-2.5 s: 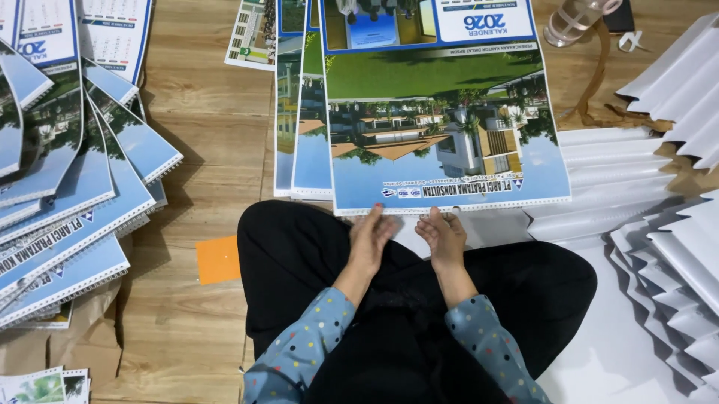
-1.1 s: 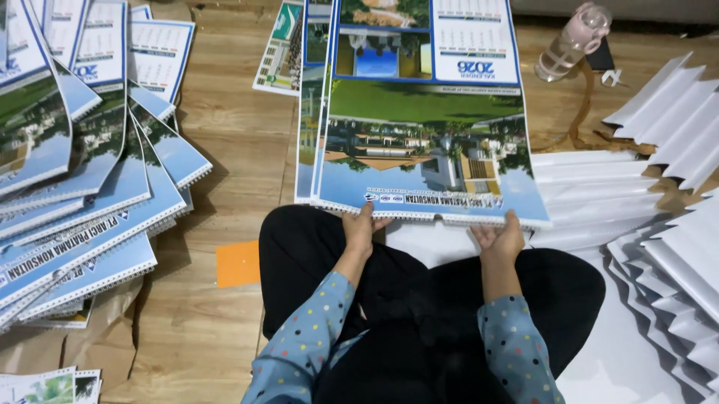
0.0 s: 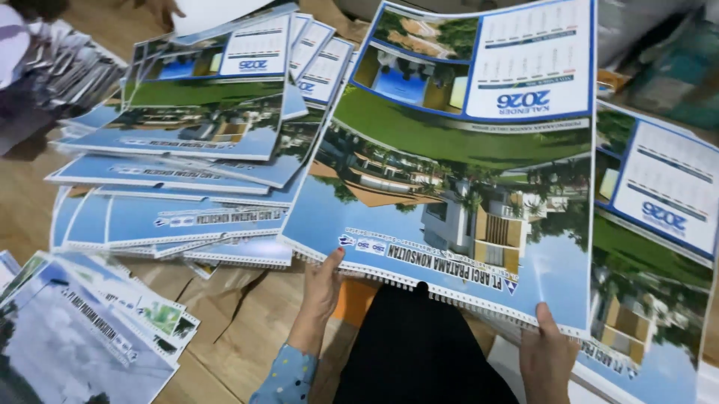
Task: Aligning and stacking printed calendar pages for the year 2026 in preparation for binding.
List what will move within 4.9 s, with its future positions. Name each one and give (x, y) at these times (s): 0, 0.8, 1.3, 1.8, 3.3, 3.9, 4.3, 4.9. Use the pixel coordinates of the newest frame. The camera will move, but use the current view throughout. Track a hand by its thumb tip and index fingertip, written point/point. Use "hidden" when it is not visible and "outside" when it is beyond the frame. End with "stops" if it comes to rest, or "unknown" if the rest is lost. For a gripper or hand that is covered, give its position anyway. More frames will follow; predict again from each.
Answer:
2026 wall calendar with blue sky cover: (461, 163) (248, 98) (229, 72) (210, 62) (424, 111) stops
2026 wall calendar with blue sky cover: (652, 252) (652, 252) (652, 252) (652, 252) (629, 247) (629, 255) (643, 262) (633, 256)
left hand: (343, 250)/(333, 230) (222, 173)/(203, 188) (210, 129)/(195, 146) (203, 102)/(176, 129) (481, 276)/(488, 269) (485, 305)/(492, 288) (588, 350)/(592, 327) (607, 365)/(613, 340)
right hand: (531, 326)/(536, 313) (408, 329)/(405, 302) (409, 330)/(402, 302) (401, 315)/(403, 294) (511, 373)/(503, 366) (656, 385)/(635, 390) (683, 384)/(655, 387) (653, 375)/(653, 375)

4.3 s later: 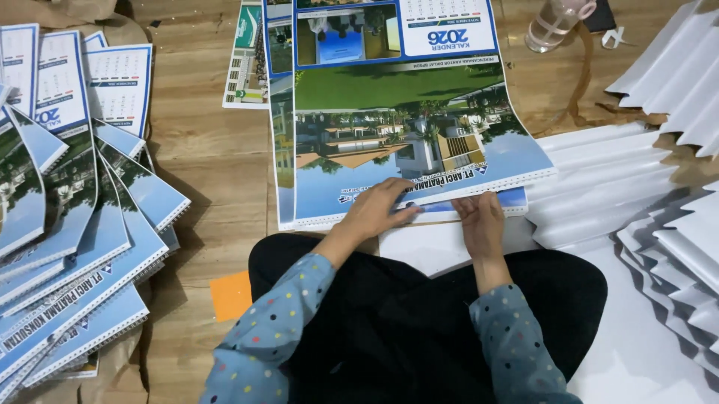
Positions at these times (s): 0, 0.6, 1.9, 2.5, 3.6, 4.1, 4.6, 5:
2026 wall calendar with blue sky cover: (407, 107) (403, 104) (394, 151) (409, 122) (402, 117) stops
left hand: (417, 209)/(416, 185) (444, 206)/(443, 182) (347, 220)/(323, 197) (304, 188)/(295, 180) (392, 270)/(401, 262) (393, 273)/(402, 268) stops
right hand: (492, 186)/(477, 202) (471, 193)/(473, 193) (513, 202)/(483, 215) (523, 162)/(541, 147) (712, 265)/outside (589, 234)/(584, 241) (577, 199)/(563, 200) (549, 219)/(550, 209)

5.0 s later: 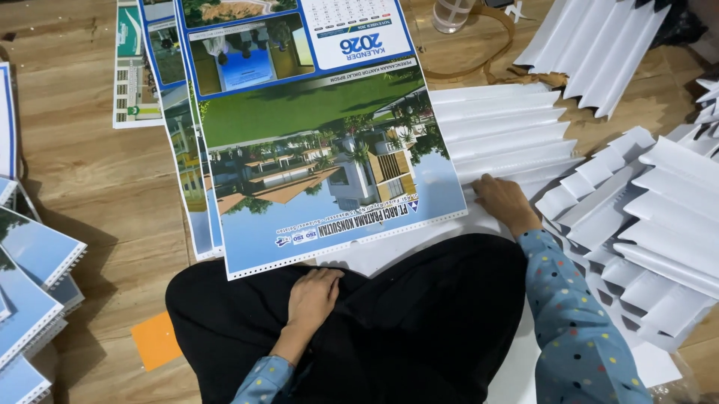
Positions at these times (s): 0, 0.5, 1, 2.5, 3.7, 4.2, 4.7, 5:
white wire binding coil: hidden (517, 160) (401, 236) (409, 225) (410, 226) (410, 223) (409, 223) (399, 222)
left hand: (336, 280)/(341, 276) (336, 279)/(343, 276) (370, 249)/(372, 233) (391, 234)/(380, 231) (386, 233)/(380, 237) (385, 231)/(375, 232) (385, 230)/(371, 230) (374, 227)/(365, 235)
right hand: (478, 200)/(478, 190) (516, 165)/(520, 151) (445, 227)/(447, 213) (443, 206)/(445, 216) (449, 217)/(448, 219) (449, 211)/(447, 211) (443, 212)/(440, 213) (426, 210)/(441, 213)

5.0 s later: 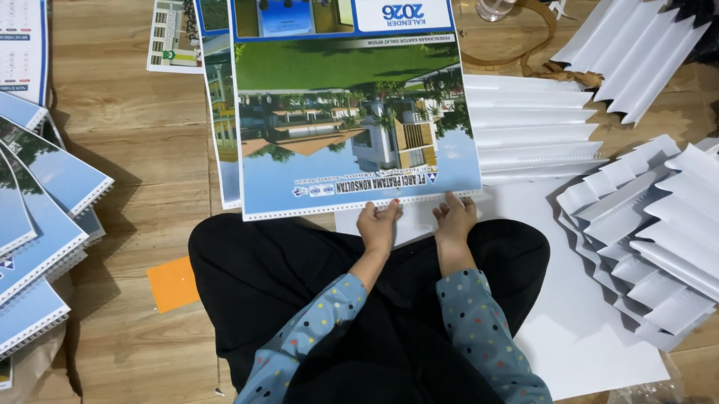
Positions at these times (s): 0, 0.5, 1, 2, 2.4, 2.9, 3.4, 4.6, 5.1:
2026 wall calendar with blue sky cover: (354, 90) (350, 87) (351, 89) (382, 84) (378, 78) (387, 77) stops
white wire binding coil: (420, 201) (412, 199) (414, 201) (436, 186) (448, 180) (431, 183) (427, 187) hidden (373, 213)
left hand: (395, 202)/(385, 209) (395, 200)/(383, 207) (385, 202)/(374, 214) (364, 202)/(367, 206) (383, 191)/(388, 199) (339, 206)/(346, 209) (326, 207)/(338, 212) (352, 224)/(354, 216) (341, 223)/(340, 221)
right hand: (449, 192)/(462, 197) (423, 198)/(427, 198) (434, 191)/(427, 199) (498, 169)/(504, 169) (531, 160)/(529, 151) (523, 175)/(530, 155) (536, 171)/(537, 164) (487, 158)/(496, 142) (405, 206)/(406, 183)

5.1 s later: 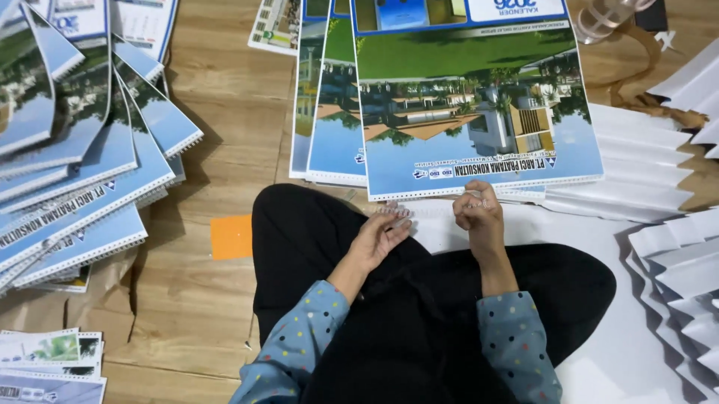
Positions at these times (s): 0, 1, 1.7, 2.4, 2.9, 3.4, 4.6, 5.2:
white wire binding coil: (429, 210) (429, 210) (427, 200) (429, 198) (420, 202) stops
left hand: (395, 214)/(394, 212) (400, 206)/(399, 212) (402, 195)/(404, 203) (403, 193)/(406, 204) (391, 196)/(388, 209) (389, 197)/(383, 208) (390, 202)/(388, 205) (396, 204)/(386, 205)
right hand: (464, 208)/(469, 186) (457, 204)/(464, 200) (460, 197)/(447, 199) (465, 194)/(449, 201) (452, 195)/(440, 203) (448, 195)/(441, 206) (441, 201)/(444, 205) (440, 199)/(446, 206)

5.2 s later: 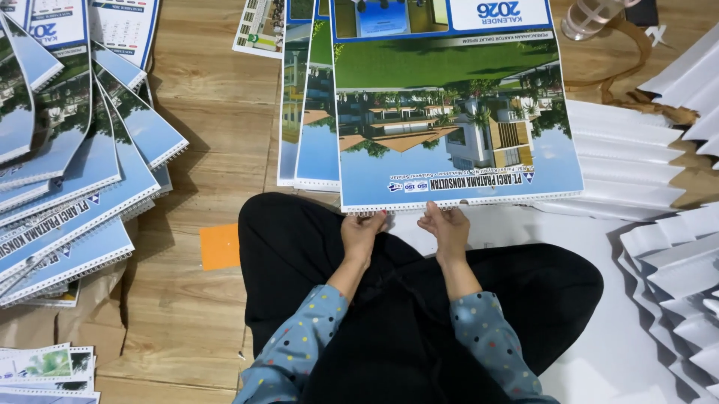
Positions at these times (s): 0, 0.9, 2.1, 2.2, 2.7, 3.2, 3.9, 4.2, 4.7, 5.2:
2026 wall calendar with blue sky cover: (452, 90) (454, 75) (433, 79) (431, 81) (428, 82) (398, 73) outside outside outside outside
white wire binding coil: (404, 209) (404, 208) (405, 209) (403, 210) (400, 209) (364, 209) outside (3, 151) outside outside
left hand: (384, 210)/(375, 211) (357, 204)/(358, 207) (379, 197)/(375, 203) (373, 195)/(367, 200) (367, 185)/(352, 181) (328, 181)/(313, 163) outside outside outside (11, 39)/(9, 43)
right hand: (429, 204)/(435, 211) (441, 200)/(438, 210) (481, 204)/(472, 212) (498, 209)/(486, 217) (492, 209)/(488, 219) (489, 220)/(506, 202) (210, 126)/(226, 68) (281, 199)/(284, 174) (332, 246)/(325, 218) (287, 225)/(282, 203)

